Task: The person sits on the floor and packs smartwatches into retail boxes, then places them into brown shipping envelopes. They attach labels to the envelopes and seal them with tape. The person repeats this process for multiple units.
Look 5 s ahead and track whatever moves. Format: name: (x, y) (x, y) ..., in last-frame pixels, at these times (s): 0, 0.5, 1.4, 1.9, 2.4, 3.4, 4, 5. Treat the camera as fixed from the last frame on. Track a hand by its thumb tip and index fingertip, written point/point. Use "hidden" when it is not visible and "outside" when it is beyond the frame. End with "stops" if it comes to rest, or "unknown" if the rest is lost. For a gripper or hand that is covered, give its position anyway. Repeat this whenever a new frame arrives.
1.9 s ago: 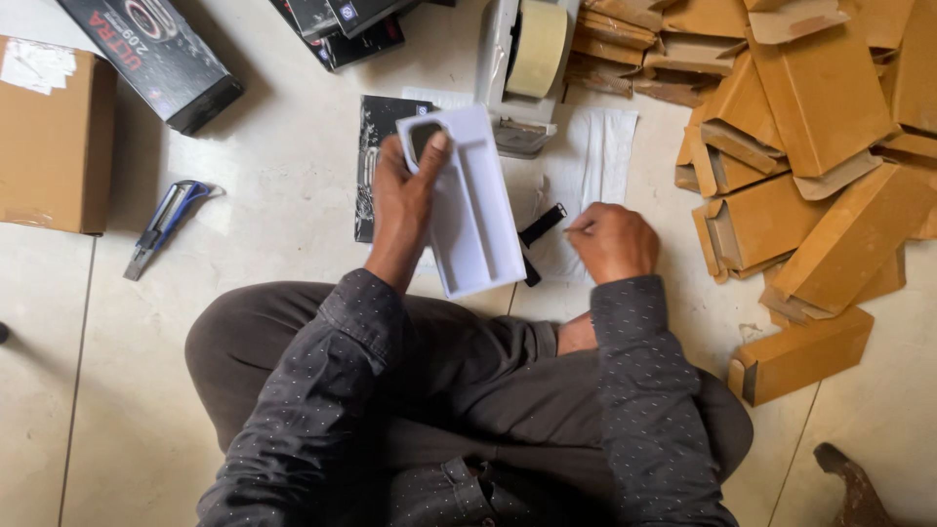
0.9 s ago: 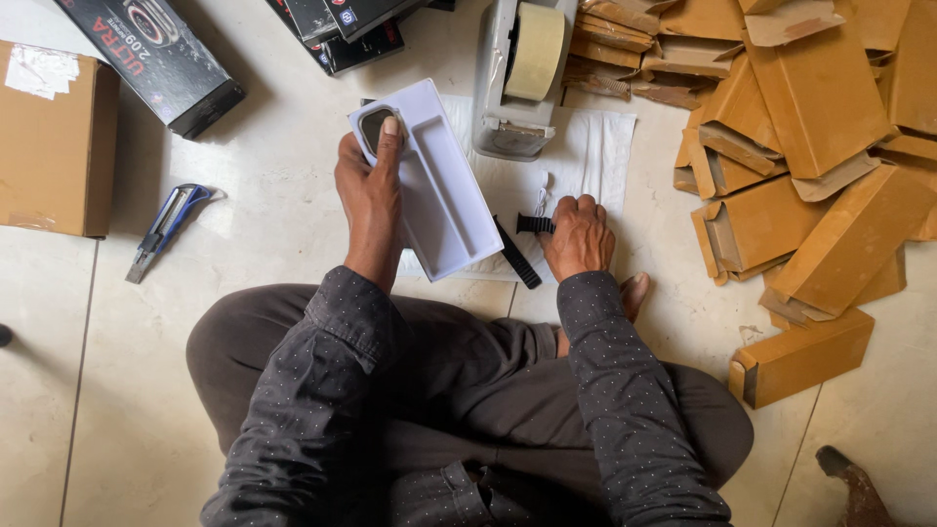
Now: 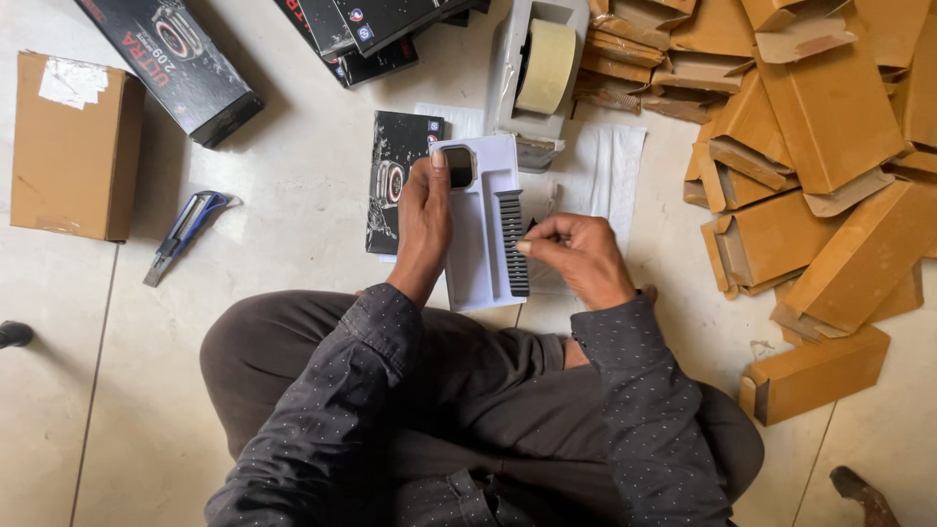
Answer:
white tray with smartwatch: (482, 222) (484, 211) (452, 189) (462, 198) (475, 208) (427, 174) (450, 176) (376, 114)
long black watch strap: (514, 244) (509, 228) (467, 204) (472, 218) (480, 233) (457, 187) (456, 189) (401, 118)
black watch strap with buckle: (533, 227) (551, 234) (561, 209) (521, 207) (491, 212) (453, 173) (469, 173) (402, 107)
white charging cable: (555, 198) (555, 198) (555, 198) (555, 198) (553, 203) (550, 211) (531, 198) (395, 146)
left hand: (437, 154)/(454, 174) (427, 150)/(452, 165) (381, 137)/(414, 147) (397, 139)/(432, 150) (417, 145)/(449, 160) (342, 140)/(382, 140) (370, 140)/(405, 141) (261, 110)/(300, 100)
right hand: (524, 247)/(527, 245) (550, 222)/(557, 222) (573, 222)/(574, 221) (532, 225)/(538, 212) (502, 232)/(502, 224) (535, 222)/(558, 213) (541, 234)/(545, 219) (527, 205)/(532, 199)

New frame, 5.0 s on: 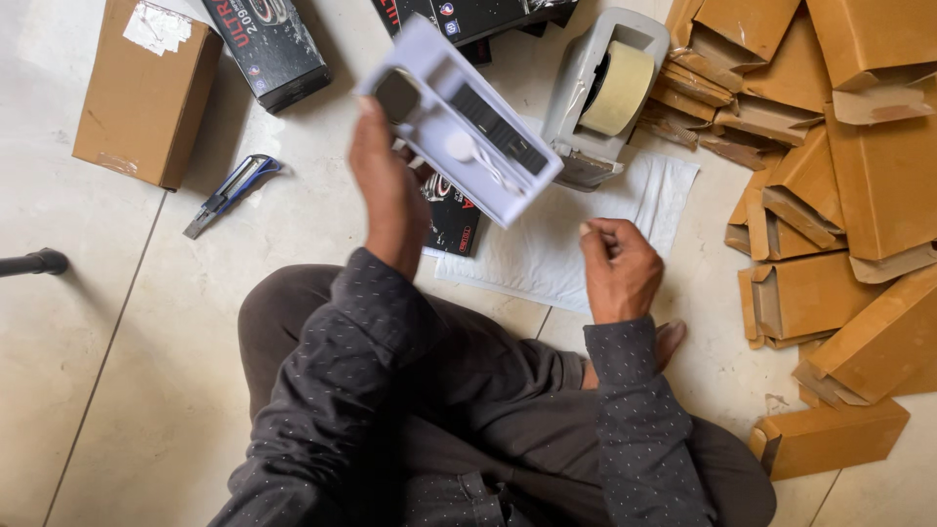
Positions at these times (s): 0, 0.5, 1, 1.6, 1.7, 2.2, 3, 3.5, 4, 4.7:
white tray with smartwatch: (460, 123) (392, 100) (426, 100) (620, 222) (634, 219) (654, 228) (623, 246) (571, 223) (570, 186) (632, 190)
long black watch strap: (499, 130) (434, 93) (470, 105) (658, 216) (671, 205) (686, 210) (633, 213) (541, 214) (541, 203) (599, 202)
black watch strap with buckle: (488, 120) (419, 87) (456, 95) (642, 207) (655, 197) (669, 207) (617, 222) (547, 227) (557, 206) (614, 207)
white charging cable: (476, 155) (418, 131) (446, 137) (597, 241) (611, 238) (641, 254) (625, 276) (600, 218) (580, 159) (633, 178)
black ULTRA watch box lid: (451, 209) (429, 199) (450, 203) (487, 206) (487, 206) (525, 230) (636, 292) (636, 292) (636, 292) (600, 254)
left hand: (360, 105)/(392, 100) (279, 93)/(319, 78) (316, 85)/(362, 78) (535, 205)/(547, 214) (552, 219)/(558, 222) (477, 252)/(502, 173) (565, 204)/(556, 196) (546, 185)/(558, 206) (537, 181)/(559, 193) (504, 242)/(530, 183)
right hand: (586, 230)/(591, 224) (424, 223)/(500, 170) (471, 260)/(490, 195) (632, 272)/(633, 237) (658, 267)/(659, 233) (715, 252)/(708, 228) (683, 243)/(672, 214) (701, 249)/(663, 227) (622, 245)/(609, 230) (671, 245)/(669, 222)

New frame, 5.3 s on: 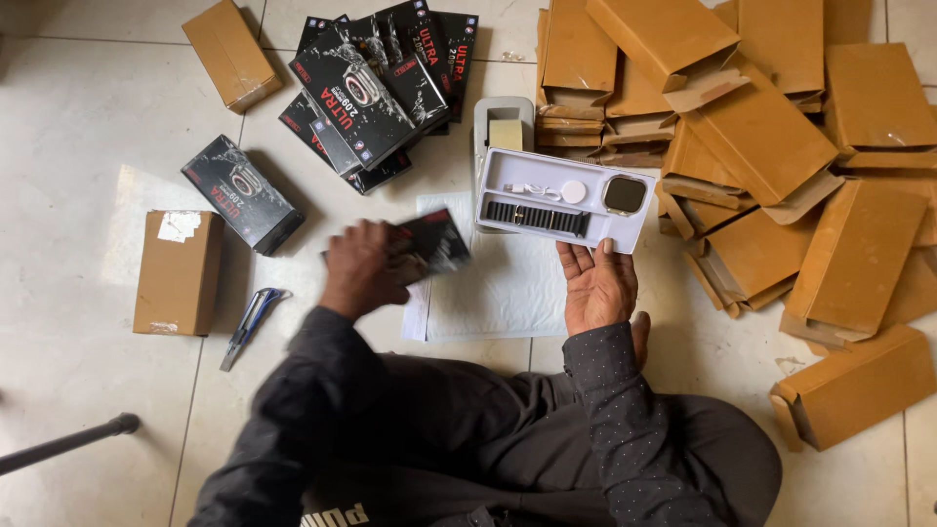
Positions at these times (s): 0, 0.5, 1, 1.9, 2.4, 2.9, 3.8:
white tray with smartwatch: (564, 202) (507, 240) (516, 256) hidden hidden hidden hidden
long black watch strap: (536, 218) (493, 266) (498, 265) hidden hidden hidden hidden
black watch strap with buckle: (549, 221) (508, 262) (513, 260) hidden hidden hidden hidden
white charging cable: (556, 192) (500, 235) hidden hidden hidden hidden hidden
black ULTRA watch box lid: (410, 252) (441, 197) (544, 221) (535, 260) (494, 273) (490, 264) (502, 294)
left hand: (399, 295)/(381, 236) (428, 213)/(442, 166) (509, 251)/(519, 181) (518, 306)/(499, 223) (482, 244)/(460, 262) (485, 319)/(485, 231) (381, 252)/(382, 240)
right hand: (608, 244)/(604, 224) (570, 258)/(559, 249) (571, 250)/(561, 245) (546, 252)/(541, 249) (537, 261)/(538, 262) (543, 263)/(545, 261) (578, 274)/(583, 278)

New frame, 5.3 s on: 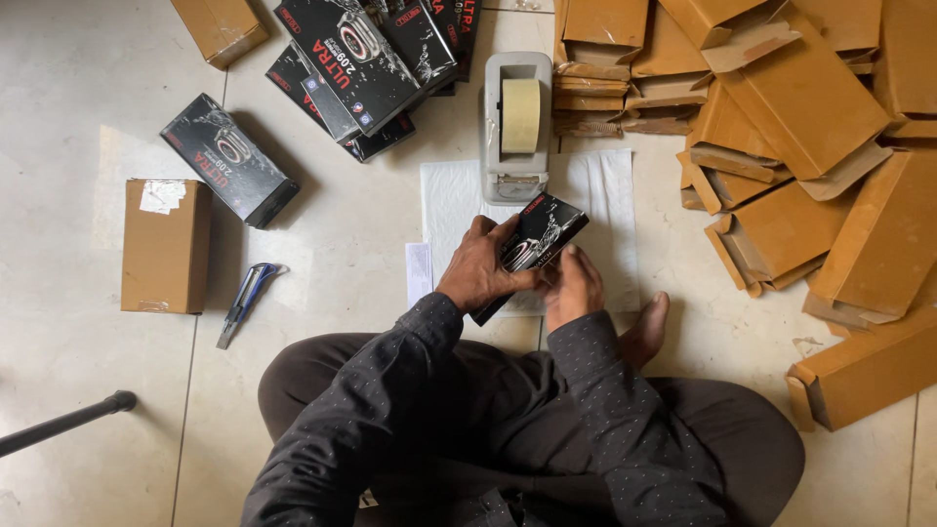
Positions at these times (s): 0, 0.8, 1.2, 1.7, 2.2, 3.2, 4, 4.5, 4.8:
black ULTRA watch box lid: (524, 255) (494, 265) (489, 261) (498, 260) (504, 258) (493, 258) (459, 248) (344, 203) (348, 201)
left hand: (536, 279)/(510, 218) (518, 294)/(476, 230) (517, 286)/(472, 220) (511, 287)/(490, 217) (514, 273)/(495, 217) (513, 272)/(481, 214) (470, 286)/(440, 201) (375, 248)/(315, 170) (373, 236)/(314, 160)
right hand: (575, 248)/(561, 244) (525, 262)/(506, 250) (519, 262)/(500, 245) (526, 257)/(507, 235) (530, 259)/(510, 243) (540, 260)/(522, 239) (491, 249)/(480, 238) (411, 293)/(450, 263) (412, 292)/(438, 264)

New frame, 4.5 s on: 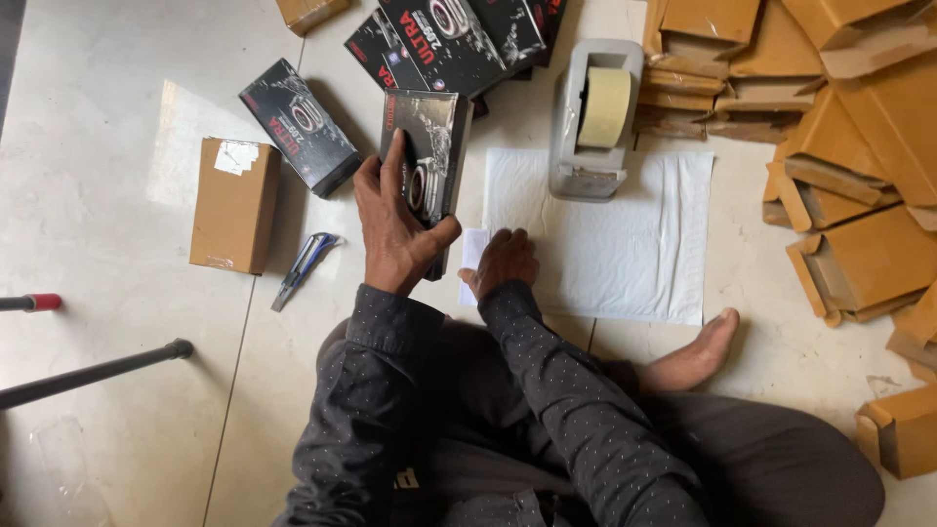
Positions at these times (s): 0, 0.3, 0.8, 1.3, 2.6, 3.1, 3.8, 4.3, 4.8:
black ULTRA watch box lid: (422, 179) (426, 176) (426, 182) (504, 226) (453, 211) (465, 216) (464, 214) (461, 210) (470, 211)
white QR code leaflet: (473, 263) (463, 260) (471, 267) (603, 312) (643, 269) (625, 259) (597, 266) (511, 234) (511, 236)
left hand: (448, 229)/(397, 140) (447, 216)/(395, 130) (450, 215)/(396, 138) (524, 264)/(486, 185) (494, 235)/(434, 170) (494, 240)/(448, 171) (491, 235)/(439, 172) stops
right hand: (462, 274)/(506, 248) (463, 274)/(493, 248) (489, 278)/(497, 269) (652, 285)/(624, 260) (637, 251)/(646, 227) (630, 254)/(644, 227) (593, 279)/(592, 276) (516, 247)/(517, 251) (509, 246)/(511, 252)

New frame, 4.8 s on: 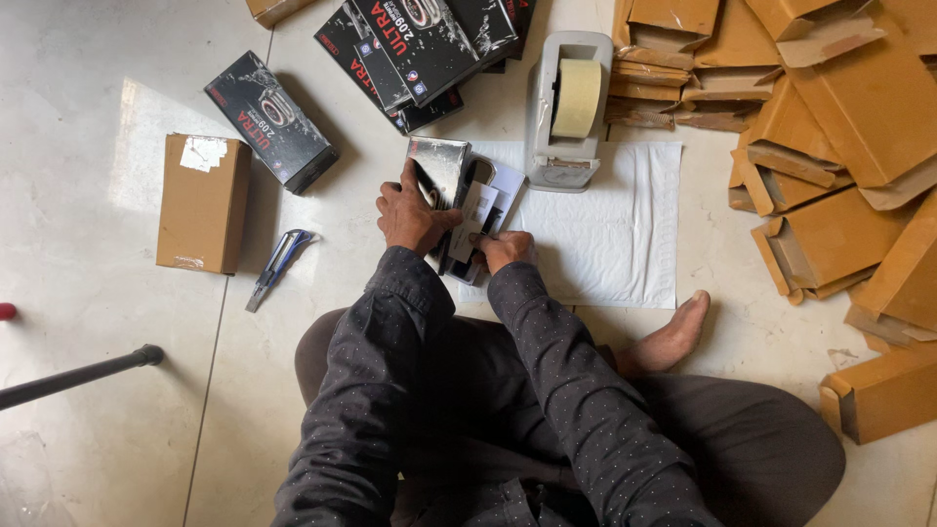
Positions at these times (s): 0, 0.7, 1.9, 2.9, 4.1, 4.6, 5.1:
black ULTRA watch box lid: (435, 202) (492, 212) (544, 216) (535, 234) (524, 234) stops
brown cardboard mailer box: (871, 114) (871, 114) (871, 114) (871, 114) (620, 244) (600, 251) (550, 275)
left hand: (460, 222)/(408, 161) (508, 240)/(469, 166) (513, 218)/(446, 160) (551, 258)/(552, 249) (582, 311)/(576, 259) (578, 263)/(551, 229) (503, 246)/(494, 234)
right hand: (474, 236)/(477, 243) (521, 261)/(509, 236) (593, 233)/(584, 228) (748, 212)/(757, 197) (677, 310)/(664, 271) (643, 255)/(647, 230) (598, 246)/(586, 246)

